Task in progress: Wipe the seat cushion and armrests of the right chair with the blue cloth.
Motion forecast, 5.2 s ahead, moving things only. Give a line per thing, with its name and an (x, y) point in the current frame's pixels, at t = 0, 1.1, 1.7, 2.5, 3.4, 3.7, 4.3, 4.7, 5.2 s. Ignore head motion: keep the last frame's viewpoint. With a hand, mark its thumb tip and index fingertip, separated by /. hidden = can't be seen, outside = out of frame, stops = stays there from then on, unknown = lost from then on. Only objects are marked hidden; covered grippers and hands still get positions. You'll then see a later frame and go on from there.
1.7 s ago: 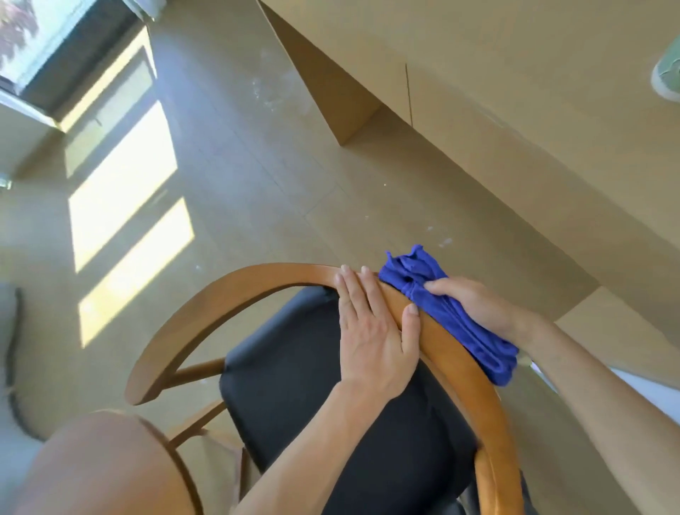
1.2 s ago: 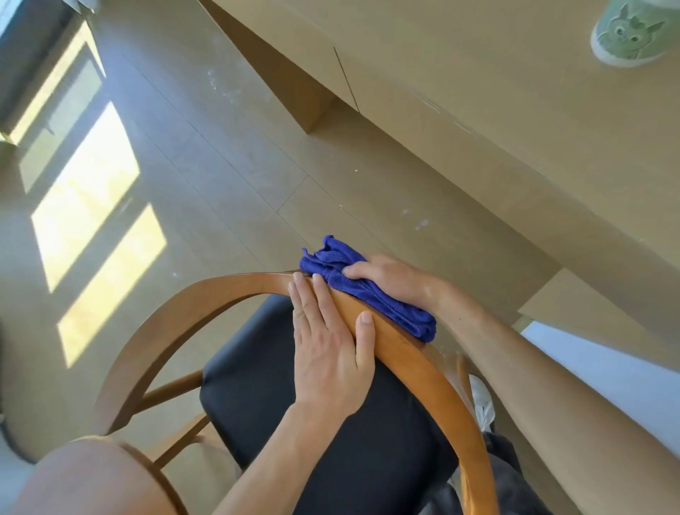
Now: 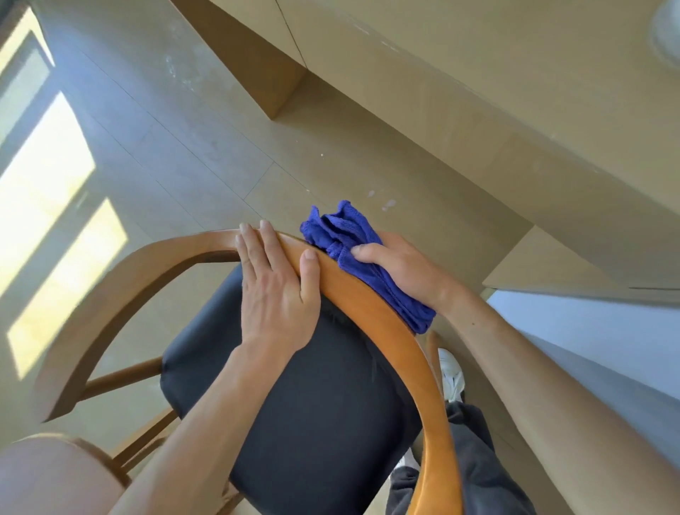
blue cloth: (361, 263) (445, 427) (461, 514) outside outside outside outside outside (391, 481)
left hand: (307, 248)/(260, 221) (406, 344)/(380, 271) (424, 385)/(414, 326) (430, 414)/(430, 355) (395, 500)/(412, 450) outside/(327, 496) outside outside (252, 503)/(232, 465)
right hand: (346, 247)/(347, 262) (439, 436)/(445, 393) outside/(455, 497) outside outside outside outside outside (376, 493)/(379, 456)

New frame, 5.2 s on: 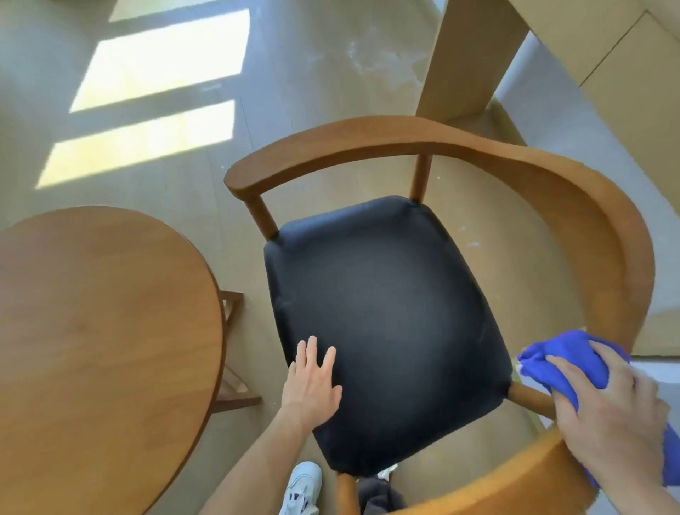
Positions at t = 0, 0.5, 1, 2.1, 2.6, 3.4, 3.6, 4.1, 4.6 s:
blue cloth: (582, 377) (438, 267) (367, 405) (393, 321) (334, 382) (303, 353) (356, 442) (280, 293) (413, 234)
left hand: (341, 378)/(330, 339) (351, 372)/(337, 329) (314, 366)/(323, 334) (307, 360)/(320, 341) (280, 348)/(286, 330) (249, 344)/(269, 339) (260, 353)/(278, 355) (260, 355)/(285, 355) (288, 338)/(285, 331)
right hand: (563, 382)/(563, 360) (422, 280)/(426, 257) (378, 409)/(357, 409) (395, 338)/(387, 319) (349, 366)/(333, 385) (316, 357)/(302, 364) (364, 459)/(364, 471) (293, 297)/(280, 302) (417, 243)/(409, 228)

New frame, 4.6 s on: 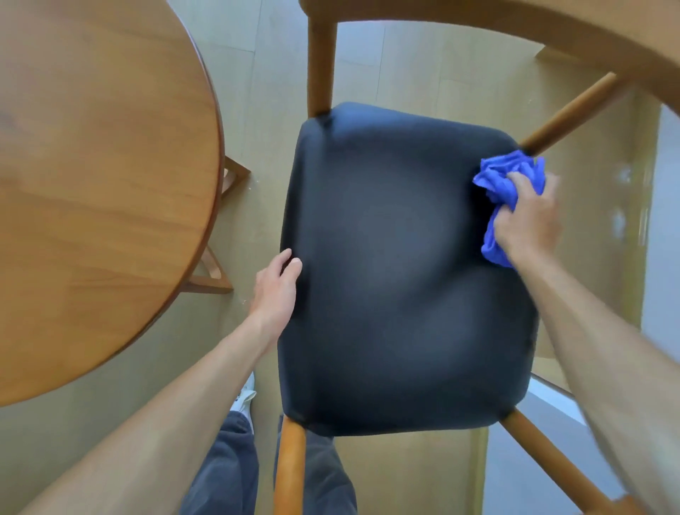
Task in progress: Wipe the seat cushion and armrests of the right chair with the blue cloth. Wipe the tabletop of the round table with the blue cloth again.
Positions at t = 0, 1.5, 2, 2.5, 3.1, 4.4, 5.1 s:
blue cloth: (507, 196) (403, 302) (317, 369) (360, 341) hidden hidden hidden
left hand: (290, 258)/(288, 245) (287, 270)/(286, 270) (274, 275)/(277, 274) (274, 254)/(298, 273) unknown
right hand: (507, 211)/(505, 185) (418, 319)/(398, 295) (339, 410)/(307, 370) (347, 351)/(383, 220) unknown

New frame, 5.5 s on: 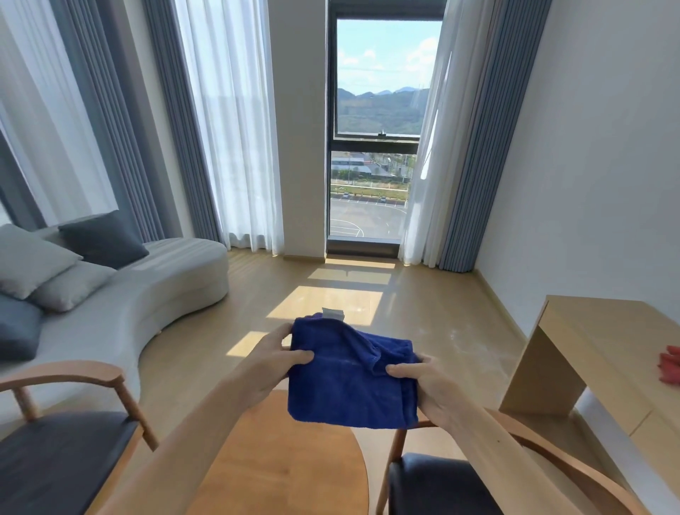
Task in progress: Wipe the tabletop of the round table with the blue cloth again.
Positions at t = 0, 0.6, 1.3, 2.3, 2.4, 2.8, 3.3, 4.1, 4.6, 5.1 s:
blue cloth: (352, 374) (369, 351) (368, 368) (330, 486) outside (258, 502) (250, 512) (305, 432) (213, 435) (292, 417)
left hand: (315, 357)/(316, 329) (313, 336)/(324, 325) (326, 348)/(308, 344) (285, 484)/(287, 473) outside/(277, 508) outside/(228, 509) outside (179, 484)/(179, 473) (182, 485)/(178, 481) (220, 474)/(213, 465)
right hand: (380, 373)/(382, 356) (412, 326)/(403, 313) (417, 358)/(402, 355) (365, 471)/(337, 459) (351, 501)/(325, 492) (291, 509)/(271, 489) outside (291, 436)/(302, 420) (197, 447)/(201, 427) (280, 422)/(285, 408)

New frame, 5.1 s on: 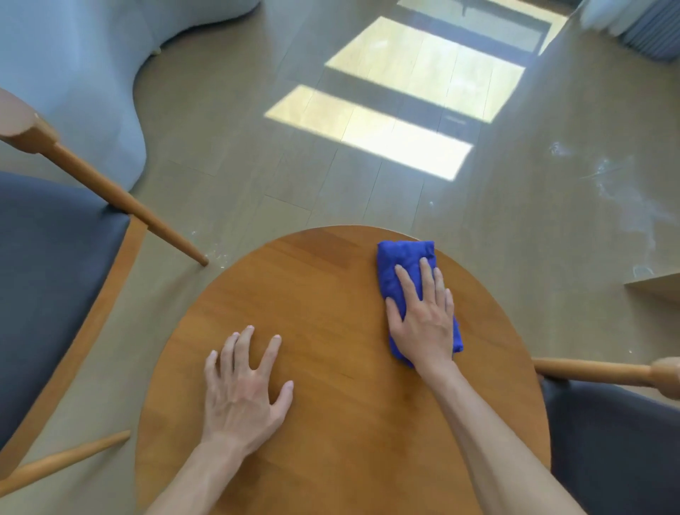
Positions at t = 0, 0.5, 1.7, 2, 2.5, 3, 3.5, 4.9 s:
blue cloth: (416, 297) (433, 346) (534, 442) (508, 469) (238, 386) (239, 408) (521, 509) outside
left hand: (287, 386)/(270, 351) (255, 417)/(251, 371) (303, 466)/(271, 411) (299, 473)/(269, 413) outside outside (261, 489)/(262, 442) (236, 442)/(230, 406)
right hand: (392, 301)/(402, 273) (406, 336)/(429, 314) (507, 436)/(525, 410) (480, 452)/(509, 428) (203, 390)/(224, 350) (221, 421)/(221, 383) (499, 499)/(516, 471) outside

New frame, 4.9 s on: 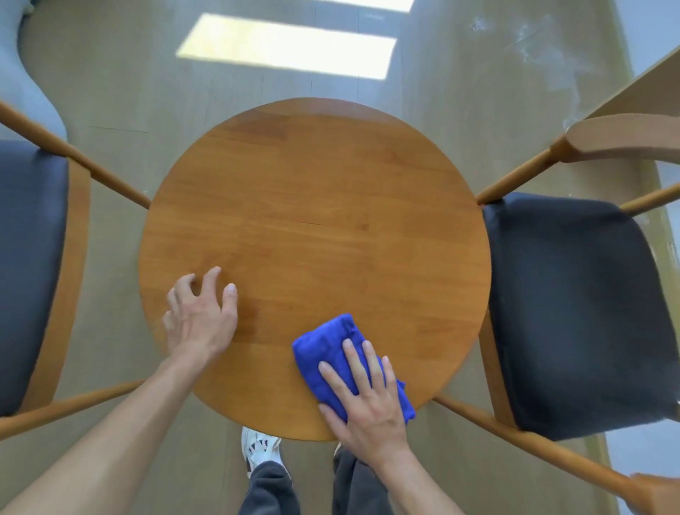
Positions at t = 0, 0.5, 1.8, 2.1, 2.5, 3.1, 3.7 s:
blue cloth: (348, 372) (467, 293) (336, 350) (373, 240) hidden hidden (364, 338)
left hand: (228, 283)/(216, 267) (235, 288)/(221, 266) (304, 324)/(318, 305) (326, 278)/(400, 206) unknown
right hand: (325, 397)/(328, 360) (440, 282)/(462, 263) (349, 324)/(333, 270) (395, 259)/(392, 231) unknown

